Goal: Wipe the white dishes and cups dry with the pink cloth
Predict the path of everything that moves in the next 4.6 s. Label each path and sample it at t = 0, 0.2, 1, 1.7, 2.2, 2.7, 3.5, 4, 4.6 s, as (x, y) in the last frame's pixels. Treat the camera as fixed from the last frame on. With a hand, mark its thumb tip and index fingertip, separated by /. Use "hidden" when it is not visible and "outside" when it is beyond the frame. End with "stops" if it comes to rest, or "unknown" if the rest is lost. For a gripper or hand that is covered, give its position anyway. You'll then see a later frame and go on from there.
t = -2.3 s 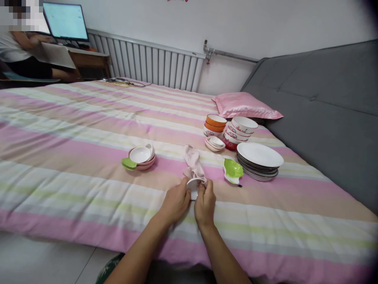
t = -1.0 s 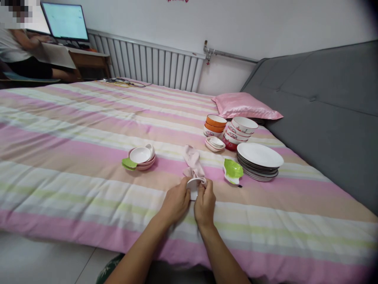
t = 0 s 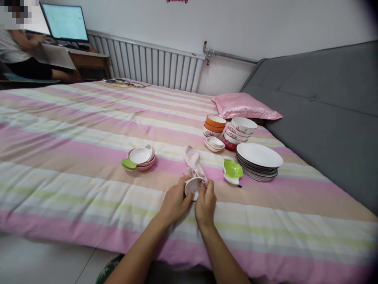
small white dish: (194, 189) (194, 189) (193, 189) (193, 190) (201, 185) (193, 183) (193, 185) (194, 183) (196, 182)
left hand: (191, 191)/(193, 179) (188, 191)/(193, 182) (189, 190)/(194, 182) (189, 191)/(195, 179) (199, 200)/(198, 174) (200, 199)/(190, 173) (196, 201)/(194, 172) (195, 196)/(190, 173) (194, 191)/(195, 174)

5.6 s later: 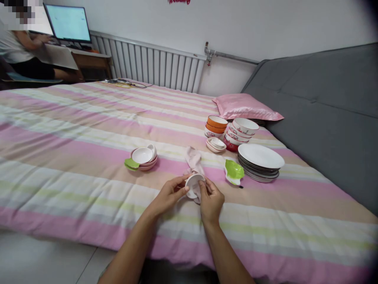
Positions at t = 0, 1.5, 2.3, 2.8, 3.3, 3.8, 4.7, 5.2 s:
small white dish: (194, 186) (197, 185) (191, 189) (198, 182) (198, 181) (200, 181) (198, 179) (201, 182)
left hand: (192, 188)/(196, 175) (194, 188)/(196, 175) (188, 186)/(193, 175) (197, 190)/(195, 184) (194, 187)/(196, 175) (194, 187)/(196, 175) (194, 184)/(194, 172) (195, 185)/(198, 174)

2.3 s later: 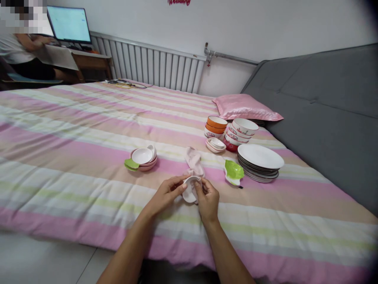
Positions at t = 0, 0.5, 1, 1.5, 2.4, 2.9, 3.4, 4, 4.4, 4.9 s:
small white dish: (191, 189) (198, 183) (198, 181) (199, 181) (198, 179) (201, 182) (198, 186) (190, 190) (199, 185) (201, 185)
left hand: (188, 186)/(193, 175) (197, 190)/(195, 184) (194, 187)/(195, 175) (194, 187)/(195, 176) (194, 184)/(194, 172) (194, 186)/(197, 174) (191, 183)/(198, 174) (189, 184)/(195, 178) (195, 189)/(193, 178) (199, 192)/(197, 177)
right hand: (197, 182)/(195, 178) (203, 180)/(204, 178) (202, 181)/(199, 178) (203, 180)/(207, 178) (201, 181)/(200, 176) (205, 181)/(202, 179) (205, 182)/(201, 177) (197, 185)/(192, 179) (205, 181)/(204, 179) (207, 180)/(213, 182)

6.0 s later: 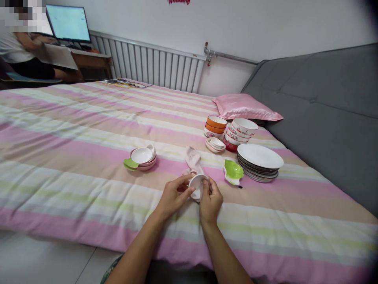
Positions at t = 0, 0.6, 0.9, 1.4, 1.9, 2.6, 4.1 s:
small white dish: (198, 186) (188, 194) (187, 194) (200, 185) (199, 186) (192, 189) (199, 185)
left hand: (195, 188)/(195, 177) (187, 182)/(194, 176) (187, 182)/(194, 174) (199, 192)/(196, 175) (199, 194)/(198, 175) (189, 183)/(195, 175) (198, 192)/(196, 174)
right hand: (206, 181)/(204, 176) (195, 184)/(192, 178) (194, 185)/(190, 179) (207, 179)/(203, 177) (206, 180)/(202, 177) (198, 182)/(194, 176) (207, 179)/(208, 178)

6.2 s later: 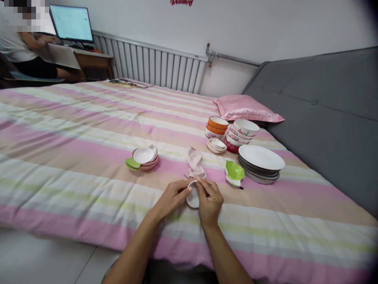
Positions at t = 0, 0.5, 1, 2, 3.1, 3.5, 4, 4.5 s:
small white dish: (194, 195) (197, 189) (192, 178) (189, 167) (223, 137) (226, 138) (236, 140) (236, 140)
pink cloth: (196, 165) (196, 164) (197, 163) (205, 169) (220, 167) (215, 167) (211, 166) (209, 170)
left hand: (193, 189)/(200, 178) (193, 185)/(199, 175) (187, 176)/(188, 168) (181, 167)/(178, 166) (220, 131)/(214, 131) (221, 132)/(215, 135) (188, 199)/(192, 185) (183, 201)/(187, 188)
right hand: (199, 183)/(197, 177) (202, 182)/(203, 176) (205, 181)/(208, 179) (207, 183)/(207, 181) (207, 184)/(205, 179) (207, 185)/(205, 180) (201, 189)/(201, 185) (200, 208)/(201, 191)

